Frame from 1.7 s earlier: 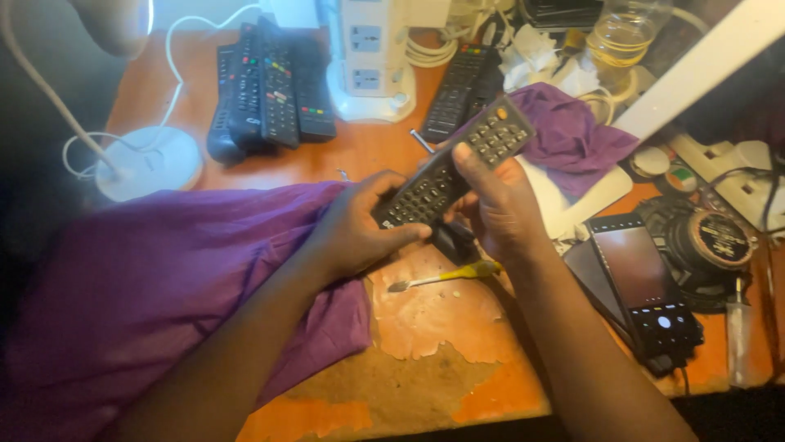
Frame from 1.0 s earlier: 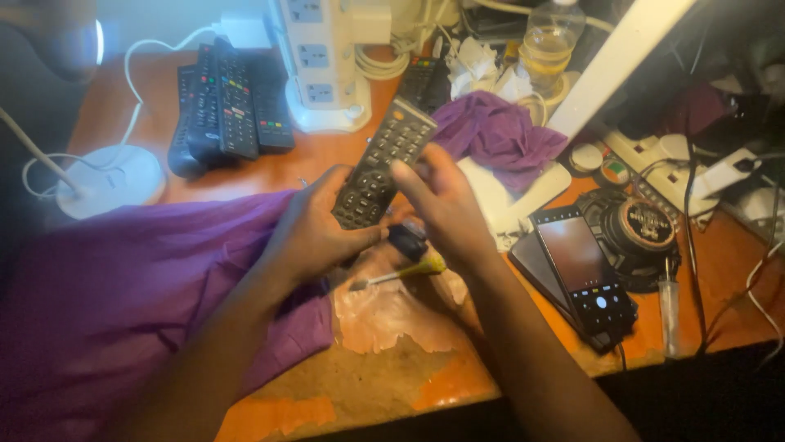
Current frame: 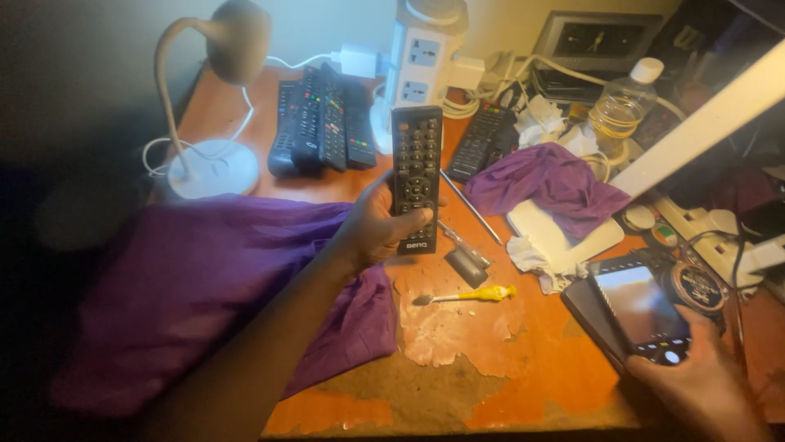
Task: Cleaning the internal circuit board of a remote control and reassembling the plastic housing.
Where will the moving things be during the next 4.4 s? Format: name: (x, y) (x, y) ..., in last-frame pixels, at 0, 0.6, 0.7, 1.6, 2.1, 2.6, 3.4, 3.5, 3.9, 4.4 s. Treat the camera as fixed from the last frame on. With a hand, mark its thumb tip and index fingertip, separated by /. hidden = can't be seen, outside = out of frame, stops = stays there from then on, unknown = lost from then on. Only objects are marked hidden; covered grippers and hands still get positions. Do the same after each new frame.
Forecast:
black BenQ remote control: (416, 182) (415, 196) (415, 193) (387, 184) (412, 205) (412, 207) (401, 184) (403, 185) (398, 181) (406, 188)
black touchscreen smartphone: (643, 313) (522, 287) (513, 286) (497, 302) (486, 301) (456, 299) (436, 274) (436, 275) (432, 274) (450, 288)
left hand: (428, 213)/(430, 186) (412, 219)/(434, 187) (412, 217)/(434, 182) (417, 198)/(429, 175) (427, 207)/(435, 191) (424, 207)/(431, 192) (419, 194)/(427, 172) (419, 194)/(429, 171) (417, 190)/(421, 169) (418, 195)/(427, 177)
right hand: (631, 360)/(670, 311) (504, 351)/(522, 267) (494, 347)/(500, 265) (529, 289)/(456, 300) (520, 290)/(456, 278) (467, 333)/(438, 286) (428, 296)/(424, 259) (422, 293)/(425, 259) (421, 314)/(428, 254) (485, 322)/(430, 287)

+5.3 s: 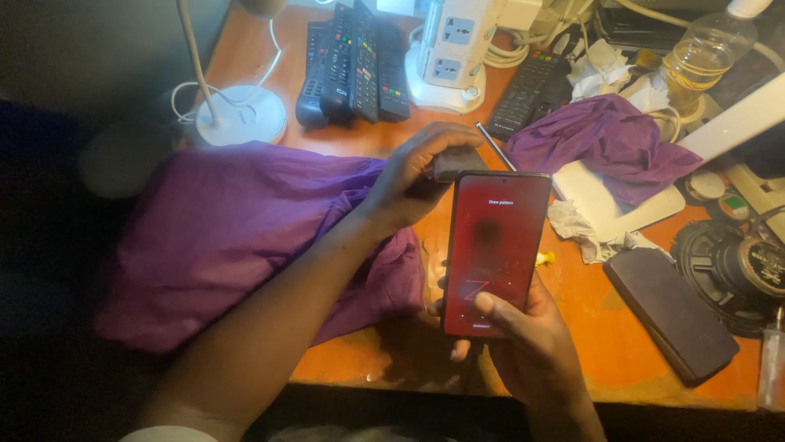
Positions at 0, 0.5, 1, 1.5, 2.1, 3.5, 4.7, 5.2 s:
black BenQ remote control: (451, 165) (442, 153) (454, 159) (461, 164) (464, 160) (474, 174) (436, 114) (454, 150)
black touchscreen smartphone: (494, 257) (490, 253) (492, 256) (488, 275) (480, 276) (479, 275) (674, 310) (679, 313)
left hand: (467, 164)/(479, 143) (459, 158)/(471, 136) (462, 158)/(478, 142) (477, 176)/(482, 152) (480, 187)/(484, 150) (490, 197)/(500, 160) (436, 119)/(440, 104) (442, 124)/(455, 133)
right hand: (479, 300)/(467, 264) (466, 294)/(471, 263) (494, 304)/(462, 270) (489, 338)/(464, 293) (482, 339)/(465, 277) (482, 337)/(467, 272) (695, 318)/(664, 302) (745, 324)/(718, 309)

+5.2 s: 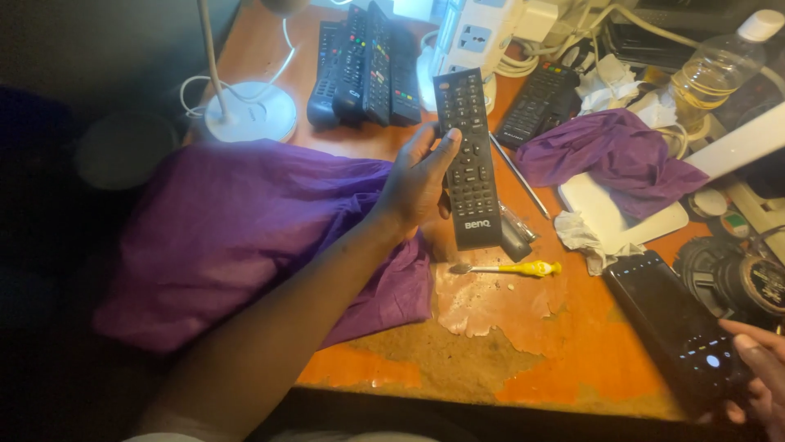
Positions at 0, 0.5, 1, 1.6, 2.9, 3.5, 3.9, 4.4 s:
black BenQ remote control: (467, 160) (447, 170) (452, 157) (434, 149) (447, 163) (446, 174) (448, 174) (436, 166)
left hand: (457, 133)/(469, 142) (454, 124)/(467, 150) (438, 125)/(480, 162) (430, 118)/(459, 146) (446, 135)/(456, 162) (450, 137)/(457, 160) (454, 142)/(458, 171) (431, 135)/(449, 157)
right hand: (742, 343)/(716, 326) (713, 332)/(726, 310) (482, 199)/(473, 190) (451, 195)/(447, 185) (435, 236)/(432, 214) (440, 232)/(438, 208) (431, 237)/(434, 219) (448, 234)/(436, 222)

